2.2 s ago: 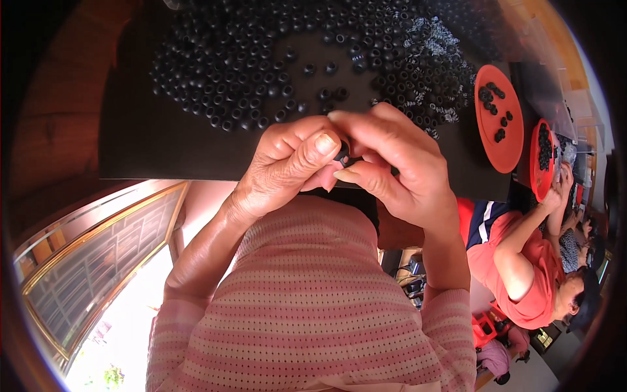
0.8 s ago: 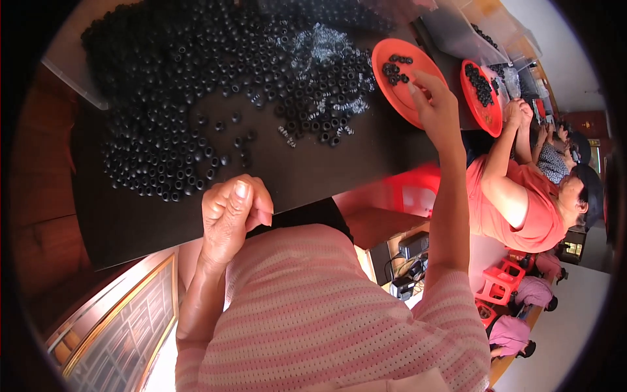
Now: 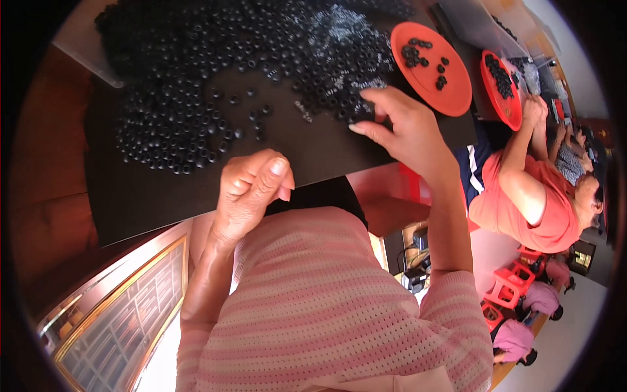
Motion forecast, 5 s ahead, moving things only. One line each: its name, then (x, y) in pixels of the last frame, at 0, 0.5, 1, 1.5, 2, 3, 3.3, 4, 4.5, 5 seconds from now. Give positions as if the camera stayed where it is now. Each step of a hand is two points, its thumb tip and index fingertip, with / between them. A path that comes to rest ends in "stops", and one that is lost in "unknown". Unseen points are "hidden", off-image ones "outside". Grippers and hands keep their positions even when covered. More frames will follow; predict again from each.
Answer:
round black plastic cord-lock bead: hidden hidden hidden hidden (250, 59) (268, 127) (262, 128) (261, 141) (262, 142) (256, 138)
left hand: (283, 157)/(286, 188) (287, 156)/(287, 187) (310, 171)/(289, 190) (309, 165)/(290, 187) (311, 169)/(286, 187) (240, 121)/(277, 111) (237, 128)/(271, 120) (242, 134)/(273, 141) (245, 137)/(274, 146) (237, 132)/(268, 136)
right hand: (361, 126)/(366, 97) (347, 116)/(355, 88) (327, 98)/(334, 78) (288, 45)/(286, 38) (258, 59)/(258, 51) (280, 129)/(258, 107) (280, 128)/(260, 107) (287, 57)/(287, 57) (271, 60)/(269, 56) (260, 66)/(263, 65)

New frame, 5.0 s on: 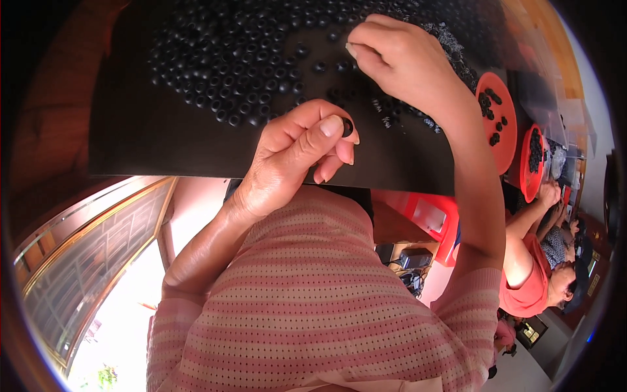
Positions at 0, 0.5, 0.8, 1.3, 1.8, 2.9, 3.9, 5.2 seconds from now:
round black plastic cord-lock bead: (345, 126) (344, 120) (343, 119) (345, 125) (343, 127) (344, 132) (354, 146) (355, 152)
small metal spring: hidden (347, 117) (343, 118) (347, 125) (345, 125) (343, 130) hidden hidden
small black plastic plunger: hidden hidden hidden hidden (352, 28) (366, 123) (370, 153) (366, 153)
left hand: (332, 112)/(352, 129) (325, 106)/(351, 114) (325, 104)/(349, 125) (331, 113)/(351, 131) (328, 114)/(349, 132) (327, 112)/(346, 132) (339, 129)/(360, 148) (344, 128)/(357, 158)
right hand: (364, 47)/(366, 48) (360, 122)/(351, 103) (363, 126)/(351, 90) (358, 30)/(358, 26) (362, 32)/(352, 26) (378, 127)/(370, 114) (367, 157)/(377, 139) (367, 156)/(377, 145)

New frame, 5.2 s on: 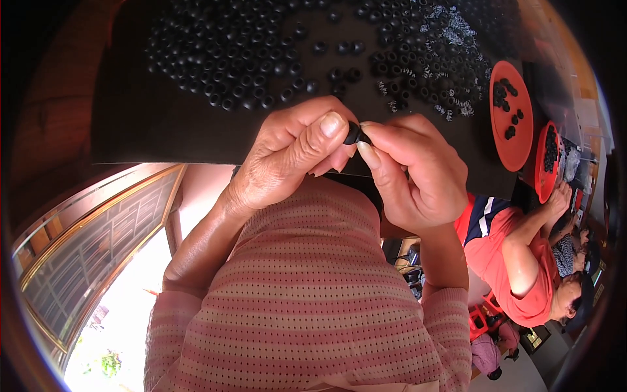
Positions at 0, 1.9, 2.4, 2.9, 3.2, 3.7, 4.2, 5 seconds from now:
round black plastic cord-lock bead: (350, 132) (513, 112) (516, 126) (516, 126) (516, 126) (516, 126) (516, 126) hidden
left hand: (337, 107)/(357, 142) (371, 151)/(346, 178) (377, 156)/(347, 176) (377, 160)/(343, 175) (376, 160)/(343, 176) (377, 161)/(346, 175) (378, 164)/(346, 176) (354, 94)/(358, 112)
right hand: (366, 139)/(375, 126) (514, 118)/(519, 110) (433, 116)/(441, 98) (420, 62)/(423, 55) (426, 88)/(421, 81) (387, 41)/(381, 32) (410, 77)/(407, 67) (373, 116)/(378, 106)

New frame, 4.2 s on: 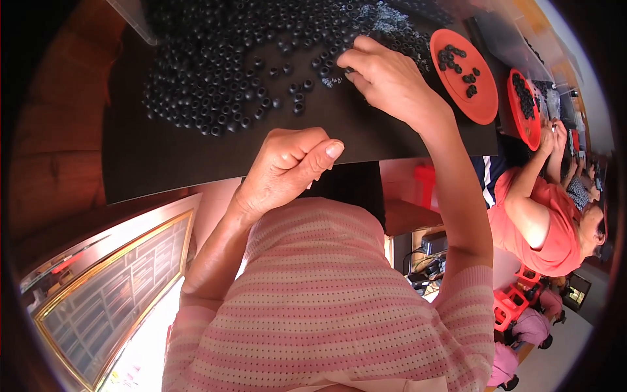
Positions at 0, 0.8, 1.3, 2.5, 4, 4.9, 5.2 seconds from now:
round black plastic cord-lock bead: hidden hidden (296, 98) (305, 105) (317, 119) (320, 127) (321, 131)
left hand: (339, 145)/(321, 167) (302, 95)/(313, 110) (278, 92)/(306, 101) (295, 102)/(316, 104) (314, 124)/(323, 118) (318, 127)/(326, 135) (321, 132)/(326, 139)
right hand: (356, 74)/(352, 66) (321, 106)/(321, 98) (336, 96)/(332, 97) (324, 114)/(315, 97) (370, 89)/(361, 81) (362, 32)/(350, 23) (345, 34)/(332, 24)

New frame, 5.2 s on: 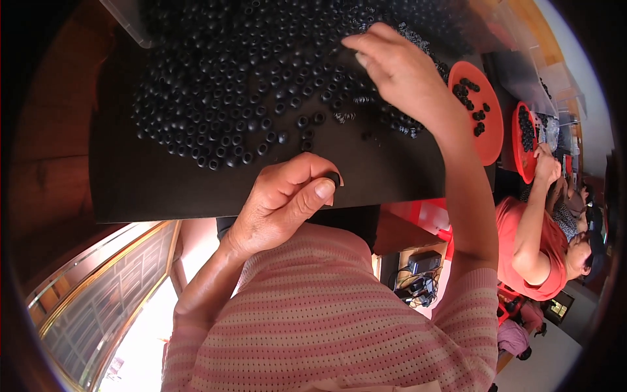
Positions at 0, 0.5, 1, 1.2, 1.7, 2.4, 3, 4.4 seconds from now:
round black plastic cord-lock bead: (332, 179) (335, 185) (348, 177) (349, 150) (346, 142) (342, 132) stops
tangled small metal springs: hidden hidden (362, 100) (373, 100) (372, 105) (379, 85) (370, 87) (337, 32)
left hand: (332, 182)/(335, 185) (336, 187)/(339, 185) (349, 182)/(342, 178) (346, 157)/(332, 155) (359, 124)/(334, 113) (374, 90)/(367, 96) (359, 79)/(355, 90) (330, 14)/(328, 37)
right hand: (365, 58)/(352, 45) (390, 96)/(387, 92) (374, 106)/(378, 100) (382, 107)/(387, 101) (382, 114)/(386, 106) (388, 78)/(381, 109) (382, 90)/(375, 88) (348, 33)/(344, 46)

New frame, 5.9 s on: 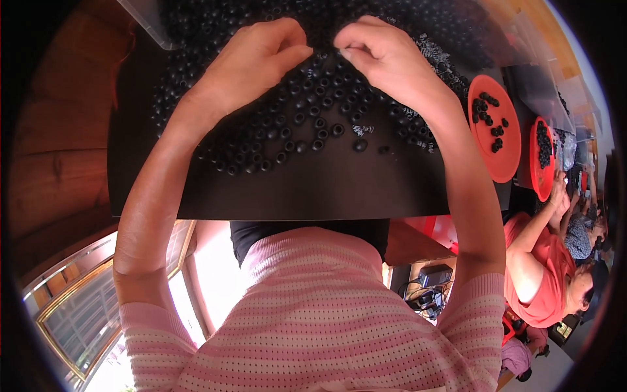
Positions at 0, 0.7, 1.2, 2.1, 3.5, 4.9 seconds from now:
tangled small metal springs: (339, 51) (328, 41) (347, 40) (354, 67) (363, 84) (357, 84)
left hand: (307, 50)/(296, 54) (331, 29)/(325, 47) (342, 38)/(344, 44) (345, 60)/(346, 78) (361, 80)/(357, 90) (303, 89)/(300, 80)
right hand: (348, 53)/(343, 46) (341, 40)/(355, 37) (352, 27)/(355, 57) (359, 53)/(360, 78) (375, 92)/(375, 84) (367, 98)/(371, 95)

